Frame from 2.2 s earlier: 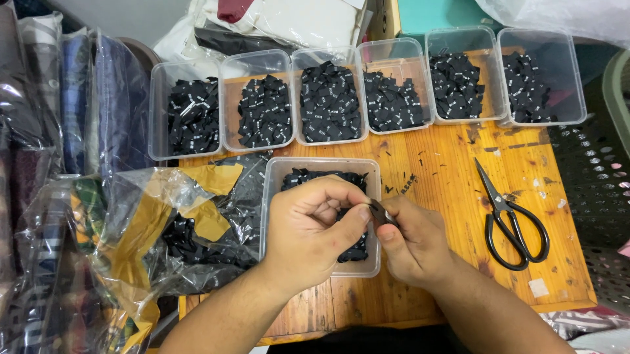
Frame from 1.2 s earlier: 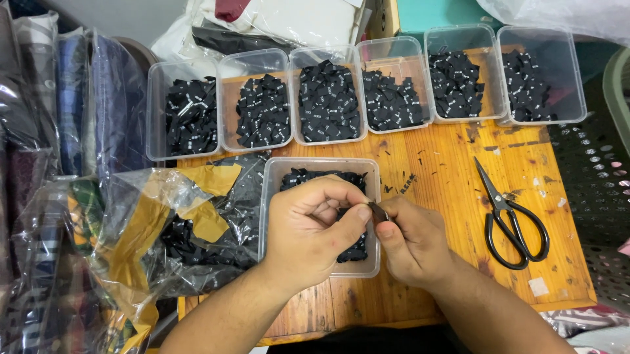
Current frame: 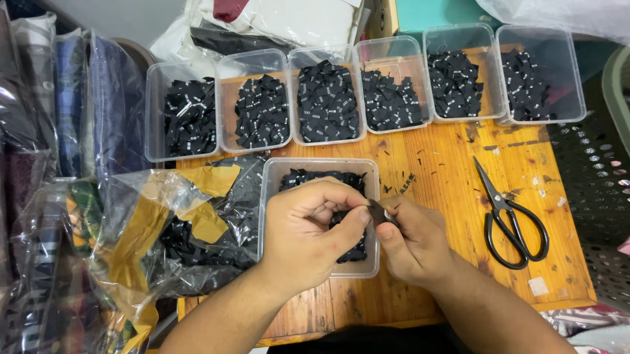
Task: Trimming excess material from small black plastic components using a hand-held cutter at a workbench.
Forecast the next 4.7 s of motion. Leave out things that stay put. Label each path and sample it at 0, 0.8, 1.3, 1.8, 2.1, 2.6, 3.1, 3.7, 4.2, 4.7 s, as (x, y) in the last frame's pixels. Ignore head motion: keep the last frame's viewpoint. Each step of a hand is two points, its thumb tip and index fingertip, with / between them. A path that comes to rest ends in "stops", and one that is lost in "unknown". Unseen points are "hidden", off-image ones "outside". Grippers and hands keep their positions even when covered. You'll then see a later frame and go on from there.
small black thread snips: (381, 213) (386, 210) (384, 211) (392, 204) (391, 201) (425, 199) (434, 197) (431, 198) stops
small black fabric label: (368, 206) (372, 208) (372, 203) (371, 199) (371, 199) (387, 204) stops
left hand: (366, 208)/(366, 206) (367, 209)/(364, 207) (367, 205)/(366, 201) (365, 204)/(365, 200) (366, 202)/(368, 198) (384, 211)/(391, 195) (385, 207)/(385, 192) stops
right hand: (383, 226)/(373, 222) (391, 226)/(379, 227) (389, 225)/(374, 221) (398, 221)/(386, 227) (397, 219)/(384, 225) (397, 210)/(390, 199) (400, 204)/(399, 202) (399, 211)/(395, 199) (398, 205)/(396, 202) (395, 207)/(393, 205)

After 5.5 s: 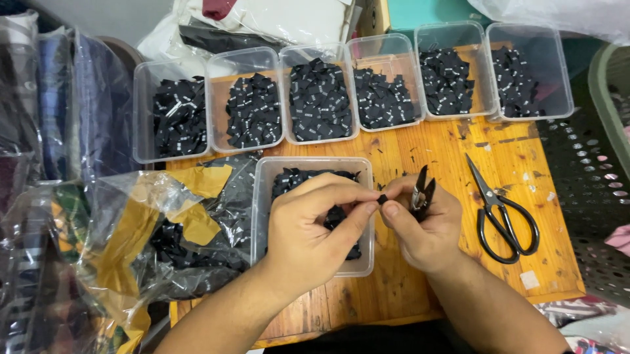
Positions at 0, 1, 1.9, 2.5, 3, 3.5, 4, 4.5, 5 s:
small black thread snips: (420, 195) (421, 198) (388, 205) (382, 202) (382, 201) (407, 203) (524, 129) (563, 99) (508, 120)
small black fabric label: (382, 199) (378, 199) (364, 192) (367, 192) (366, 192) (374, 211) hidden hidden hidden
left hand: (373, 201)/(377, 195) (374, 206)/(378, 194) (359, 201)/(357, 183) (362, 201)/(358, 183) (361, 200)/(357, 185) (369, 220)/(367, 200) (332, 199)/(326, 168) (301, 223)/(289, 187) (280, 192)/(285, 185)
right hand: (387, 204)/(386, 197) (387, 201)/(386, 199) (400, 217)/(377, 228) (392, 217)/(374, 226) (391, 215)/(375, 229) (382, 207)/(381, 216) (500, 115)/(497, 128) (542, 86)/(548, 88) (414, 151)/(408, 139)

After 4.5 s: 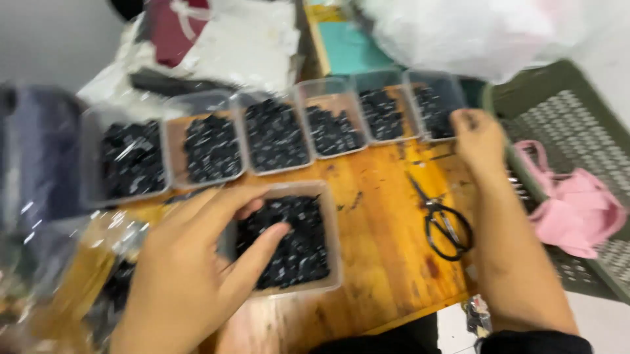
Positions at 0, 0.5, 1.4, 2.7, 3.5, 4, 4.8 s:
small black thread snips: (471, 122) (435, 139) (356, 178) (352, 199) (352, 201) (351, 202) (353, 207)
square clear plastic tub of black labels: (282, 239) (282, 236) (287, 234) (281, 215) (285, 220) (283, 219) (278, 215)
left hand: (279, 228)/(267, 197) (252, 211)/(255, 205) (223, 261)/(245, 255) (264, 219)/(274, 198) (258, 231)/(257, 242) (267, 233)/(268, 239) (268, 219)/(283, 209)
right hand: (455, 113)/(459, 114) (366, 166)/(360, 157) (350, 184)/(351, 169) (342, 203)/(338, 186) (343, 206)/(339, 190) (341, 206)/(337, 190) (335, 211)/(334, 196)

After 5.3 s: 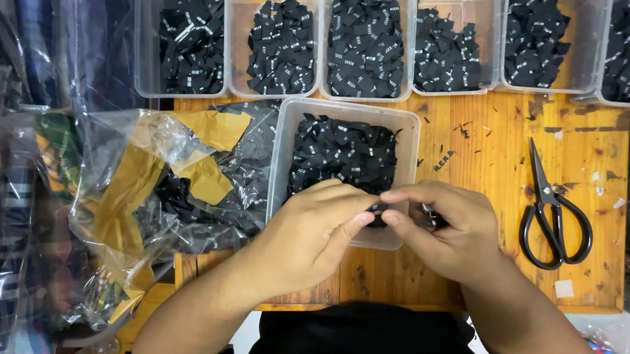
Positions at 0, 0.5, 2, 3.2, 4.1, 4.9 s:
small black thread snips: (430, 215) (416, 240) (428, 218) (399, 220) (395, 229) (395, 227)
small black fabric label: (377, 208) (377, 211) (383, 217) (361, 204) (360, 212) (358, 210)
left hand: (368, 216)/(383, 215) (369, 217)/(380, 198) (377, 224)/(375, 201) (355, 209)/(361, 196) (357, 213)/(361, 216) (355, 213)/(358, 211)
right hand: (386, 216)/(388, 199) (388, 216)/(384, 206) (391, 223)/(394, 217) (401, 234)/(380, 202) (391, 242)/(371, 208) (393, 241)/(376, 205)

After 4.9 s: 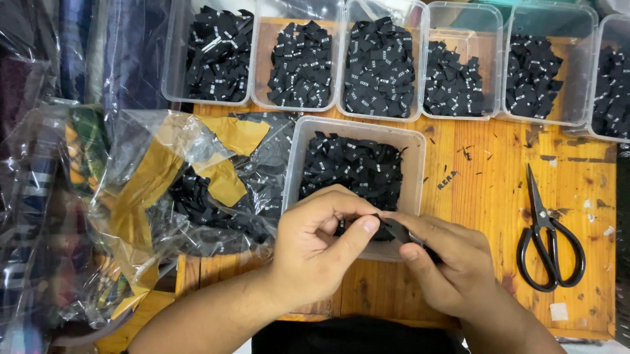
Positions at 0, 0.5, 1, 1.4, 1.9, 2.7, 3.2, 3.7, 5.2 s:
small black thread snips: (407, 236) (406, 237) (403, 238) (404, 238) (404, 238) (406, 238) (407, 238) (415, 233) (433, 212)
small black fabric label: (375, 216) (380, 222) (379, 224) (379, 224) (379, 224) (382, 226) (382, 227) (383, 224) hidden
left hand: (372, 219)/(375, 218) (378, 224)/(381, 219) (377, 227)/(381, 218) (377, 228)/(382, 218) (377, 226)/(382, 220) (378, 228)/(384, 222) (381, 230)/(387, 225) (378, 227)/(389, 213) (365, 219)/(376, 213)
right hand: (405, 249)/(388, 215) (402, 253)/(385, 218) (400, 253)/(386, 221) (399, 253)/(387, 221) (400, 250)/(387, 226) (402, 252)/(386, 225) (401, 250)/(388, 228) (413, 243)/(393, 219) (441, 229)/(407, 206)

